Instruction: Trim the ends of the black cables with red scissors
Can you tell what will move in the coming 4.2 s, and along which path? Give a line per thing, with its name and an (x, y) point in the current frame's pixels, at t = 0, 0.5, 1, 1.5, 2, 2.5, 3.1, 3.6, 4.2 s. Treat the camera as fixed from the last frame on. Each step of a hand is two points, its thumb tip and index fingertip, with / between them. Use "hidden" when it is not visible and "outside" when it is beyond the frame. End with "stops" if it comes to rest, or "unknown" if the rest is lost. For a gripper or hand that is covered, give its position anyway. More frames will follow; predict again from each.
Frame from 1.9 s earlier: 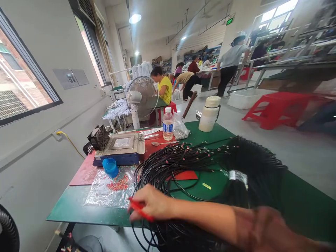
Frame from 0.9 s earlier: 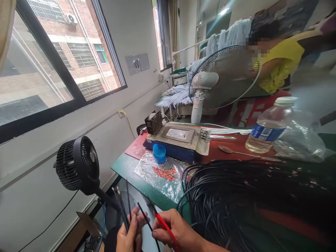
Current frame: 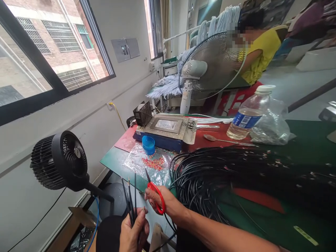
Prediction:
red scissors: (155, 194) (150, 219) (151, 218) (152, 206) stops
bunch of black cables: (131, 207) (119, 206) (121, 206) (128, 213) (129, 213) (130, 211) stops
single black cable: (170, 225) (152, 243) (153, 244) (166, 241) (165, 242) stops
left hand: (142, 208)/(145, 212) (130, 206)/(132, 209) (131, 207)/(133, 210) (142, 216)/(143, 218) (141, 217)/(142, 218) (142, 213)/(145, 222) (142, 213)/(145, 221) (140, 211)/(141, 214) (139, 210)/(142, 217)
right hand: (147, 189)/(147, 201) (142, 224)/(155, 221) (142, 222)/(159, 222) (143, 208)/(152, 218) (143, 214)/(155, 226) (143, 210)/(154, 225) (143, 208)/(151, 223) (143, 205)/(149, 220) (141, 213)/(147, 221)

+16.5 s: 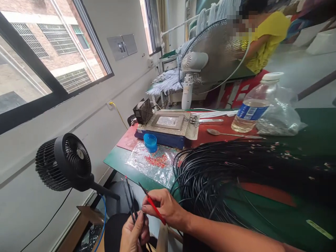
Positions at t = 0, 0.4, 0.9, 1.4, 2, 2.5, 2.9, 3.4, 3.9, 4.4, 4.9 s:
red scissors: (153, 204) (151, 220) (153, 219) (154, 205) (153, 204) (155, 205) (156, 211) (154, 207) (154, 207) (154, 206) (152, 203)
bunch of black cables: (131, 208) (116, 208) (122, 210) (130, 211) (134, 210) (133, 207) (137, 212) (133, 208) stops
single black cable: (180, 235) (171, 244) (172, 241) (175, 229) (175, 228) (176, 229) (178, 233) (176, 230) (176, 231) (175, 230) (177, 233)
left hand: (142, 212)/(146, 219) (127, 210)/(129, 208) (133, 210)/(131, 208) (141, 217)/(141, 213) (142, 214)/(144, 214) (142, 215)/(145, 216) (145, 220)/(147, 220) (142, 214)/(143, 213) (141, 215)/(142, 214) (142, 214)/(142, 213) (140, 213)/(140, 209)
right hand: (142, 208)/(146, 212) (144, 229)/(154, 221) (147, 224)/(161, 223) (143, 206)/(149, 217) (142, 209)/(153, 219) (144, 208)/(154, 219) (146, 219)/(156, 225) (143, 211)/(155, 220) (143, 214)/(156, 221) (144, 220)/(151, 218) (142, 219)/(150, 215)

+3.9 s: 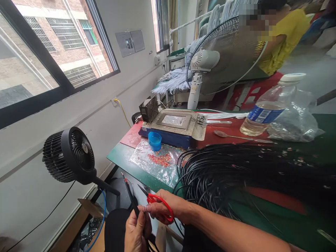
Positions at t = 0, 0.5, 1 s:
right hand: (146, 209)/(159, 217) (147, 215)/(153, 214) (145, 214)/(152, 211)

